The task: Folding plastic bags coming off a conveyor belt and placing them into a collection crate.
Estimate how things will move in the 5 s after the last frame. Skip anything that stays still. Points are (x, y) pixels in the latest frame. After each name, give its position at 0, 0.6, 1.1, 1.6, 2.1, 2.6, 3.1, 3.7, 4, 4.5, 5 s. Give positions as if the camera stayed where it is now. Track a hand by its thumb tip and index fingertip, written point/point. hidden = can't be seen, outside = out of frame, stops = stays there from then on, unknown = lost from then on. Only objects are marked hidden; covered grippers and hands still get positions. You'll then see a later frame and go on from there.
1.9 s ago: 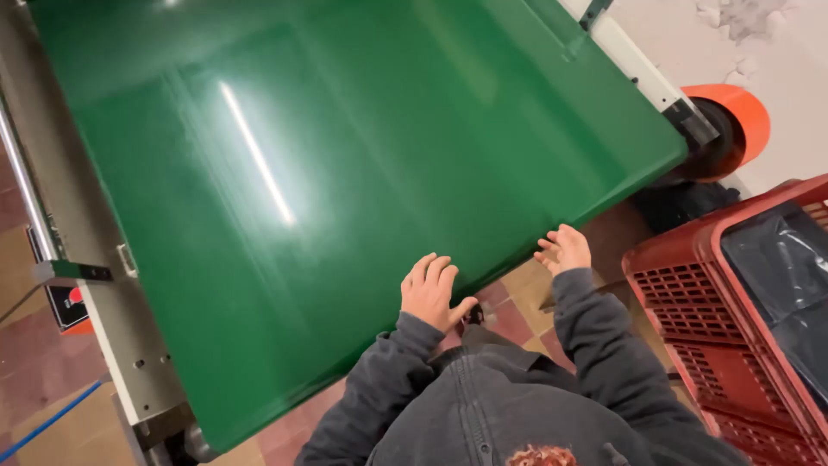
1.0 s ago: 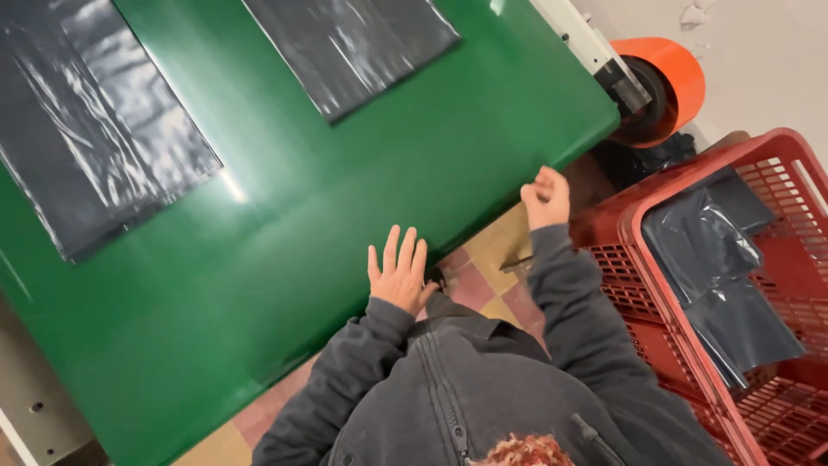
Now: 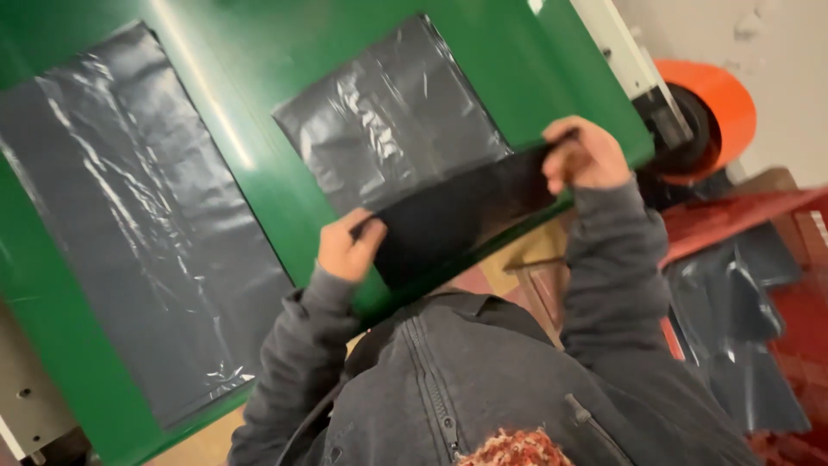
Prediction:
dark gray plastic bag: (420, 194) (357, 118) (338, 89) (370, 153) (371, 159) (370, 178) (407, 169) (398, 194) stops
dark gray plastic bag: (145, 227) (145, 227) (145, 227) (145, 227) (145, 227) (145, 227) (145, 227) (154, 244) (189, 241) (176, 240) (216, 221)
left hand: (378, 225)/(378, 222) (282, 125)/(284, 128) (317, 119)/(346, 121) (294, 180)/(293, 176) (389, 197)/(350, 157) (368, 237)/(364, 236) (376, 174)/(372, 182) (277, 359)/(230, 319) (229, 395)/(171, 367) (204, 398)/(165, 385) (80, 284)/(72, 273)
right hand: (593, 128)/(557, 134) (364, 56)/(350, 21) (367, 46)/(362, 32) (445, 155)/(433, 147) (371, 164)/(370, 113) (383, 250)/(364, 211) (448, 177)/(439, 172) (313, 339)/(275, 302) (289, 370)/(248, 325) (268, 337)/(248, 335) (264, 201)/(262, 193)

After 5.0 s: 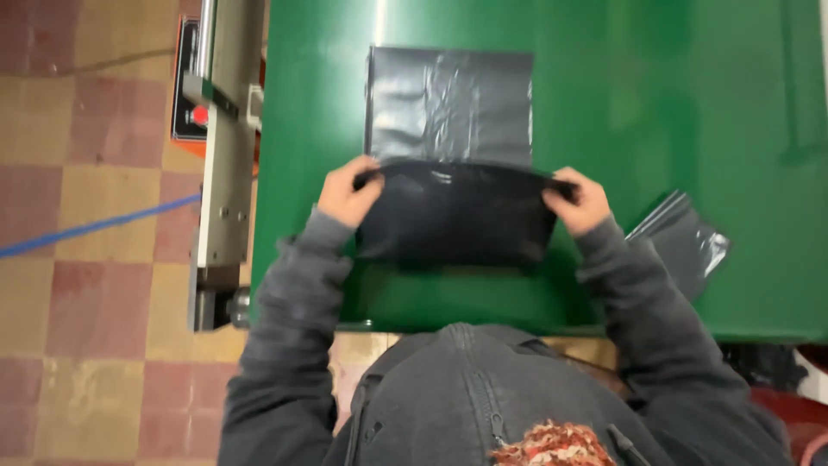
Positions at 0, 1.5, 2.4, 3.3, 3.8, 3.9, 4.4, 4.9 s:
dark gray plastic bag: (682, 243) (682, 243) (682, 243) (694, 294) outside outside outside hidden
dark gray plastic bag: (453, 181) (431, 174) (494, 208) (641, 235) outside outside outside (816, 464)
left hand: (380, 182)/(379, 169) (375, 212)/(371, 204) (494, 195)/(489, 185) (655, 242)/(651, 228) outside outside outside (658, 380)/(697, 351)
right hand: (545, 195)/(548, 187) (436, 221)/(430, 181) (517, 229)/(522, 222) (697, 260)/(780, 235) outside outside outside (766, 383)/(766, 384)

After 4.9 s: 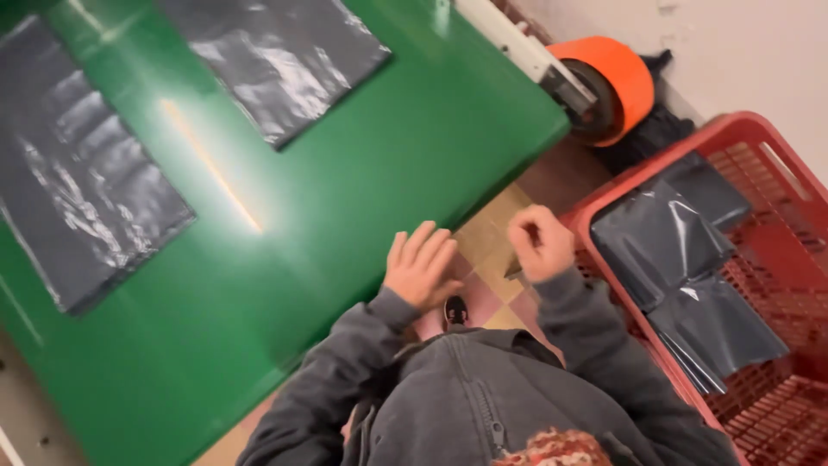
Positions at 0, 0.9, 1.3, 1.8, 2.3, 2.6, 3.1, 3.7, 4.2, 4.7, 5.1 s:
dark gray plastic bag: (272, 45) (321, 128) (296, 161) (322, 145) (302, 142) (324, 149) (322, 139) (394, 158) (386, 154) (392, 138) (392, 138)
dark gray plastic bag: (71, 162) (71, 162) (71, 162) (71, 162) (71, 162) (71, 162) (71, 162) (71, 162) (71, 162) outside outside
left hand: (456, 285)/(452, 242) (362, 247)/(356, 243) (274, 217)/(277, 206) (235, 124)/(234, 131) (235, 137)/(284, 132) (227, 167)/(275, 158) (297, 213)/(284, 195) (333, 144)/(340, 172) (333, 155)/(316, 150) (227, 408)/(174, 382) (169, 441)/(137, 426)
right hand: (516, 227)/(518, 227) (473, 159)/(502, 144) (466, 113)/(447, 128) (326, 71)/(330, 37) (317, 72)/(312, 60) (390, 142)/(374, 137) (377, 151)/(358, 132) (414, 201)/(419, 215) (419, 162)/(415, 157) (252, 382)/(199, 356) (209, 387)/(186, 384)

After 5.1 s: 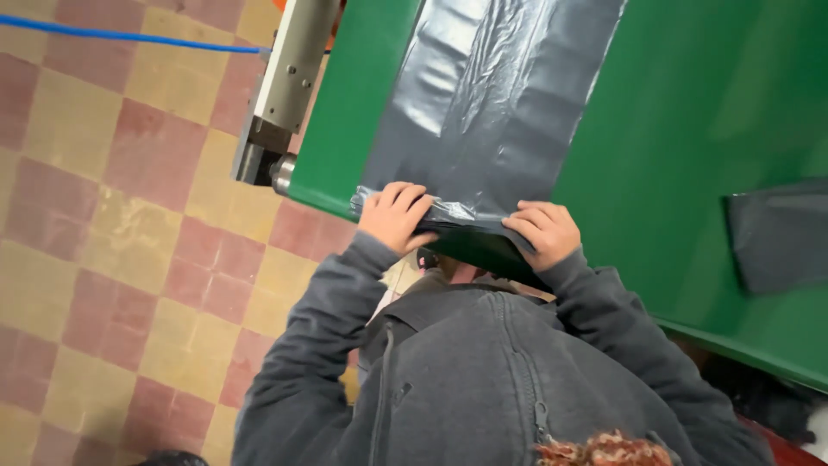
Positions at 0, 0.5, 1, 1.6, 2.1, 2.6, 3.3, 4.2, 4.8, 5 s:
dark gray plastic bag: (783, 237) (783, 237) (783, 237) (783, 237) (783, 237) (783, 237) (783, 237) (789, 272) outside outside
dark gray plastic bag: (494, 91) (533, 95) (529, 58) (524, 69) (523, 99) (561, 130) (775, 206) outside outside outside
left hand: (429, 233)/(428, 199) (462, 28)/(448, 36) outside (411, 2)/(463, 27) (447, 138)/(448, 126) (546, 79)/(532, 115) (772, 172)/(765, 150) outside (769, 332)/(815, 325) (728, 307)/(761, 292)
right hand: (513, 239)/(507, 220) (646, 105)/(650, 94) outside (618, 92)/(612, 76) (552, 159)/(556, 120) (558, 179)/(554, 165) (815, 219)/outside outside outside outside

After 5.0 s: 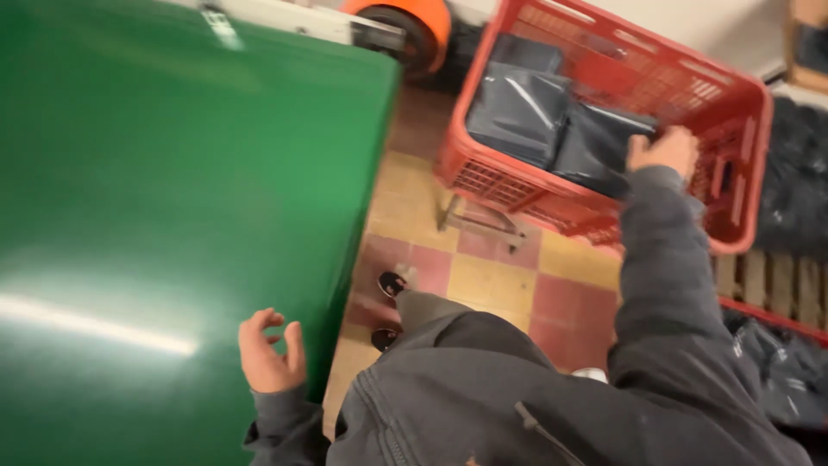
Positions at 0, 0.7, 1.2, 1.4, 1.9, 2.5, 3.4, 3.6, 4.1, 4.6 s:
dark gray plastic bag: hidden outside (165, 220) (179, 222) (151, 279) (182, 231) (156, 223) (136, 231) (202, 226) (197, 238)
left hand: (296, 323)/(273, 308) (321, 358)/(307, 351) (317, 326)/(268, 305) (302, 318)/(269, 302) (159, 369)/(156, 359) (68, 274)/(81, 278) (76, 308)/(112, 272) (156, 298)/(112, 299) (159, 248)/(196, 255) (152, 271)/(153, 286)
right hand: (638, 140)/(667, 129) (297, 224)/(289, 199) (306, 172)/(318, 127) (330, 170)/(358, 126) (267, 118)/(279, 143) (112, 158)/(91, 125) (207, 181)/(186, 186) (200, 196)/(175, 193) (246, 255)/(236, 251) (247, 224)/(245, 220)

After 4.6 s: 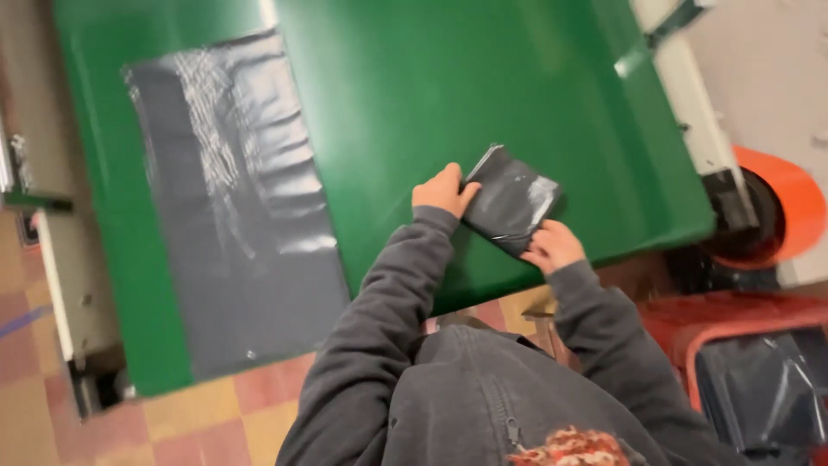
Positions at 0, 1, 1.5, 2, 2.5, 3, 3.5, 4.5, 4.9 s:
dark gray plastic bag: (510, 199) (494, 240) (494, 240) (494, 240) (494, 240) (494, 240) (494, 240) (493, 254) (486, 263)
dark gray plastic bag: (239, 201) (281, 229) (295, 157) (284, 164) (278, 188) (261, 225) (308, 220) (483, 232) (451, 213)
left hand: (479, 185)/(456, 184) (163, 421)/(158, 404) (127, 102)/(120, 104) (155, 211)/(159, 209) (104, 169)/(177, 161) (159, 306)/(120, 273) (210, 228)/(231, 251) (483, 230)/(469, 222) (484, 238)/(469, 227)
right hand: (540, 234)/(537, 228) (346, 370)/(347, 363) (266, 66)/(273, 59) (266, 77)/(273, 55) (249, 143)/(238, 137) (271, 253)/(245, 234) (289, 289)/(283, 280) (535, 258)/(550, 254) (537, 275)/(582, 247)

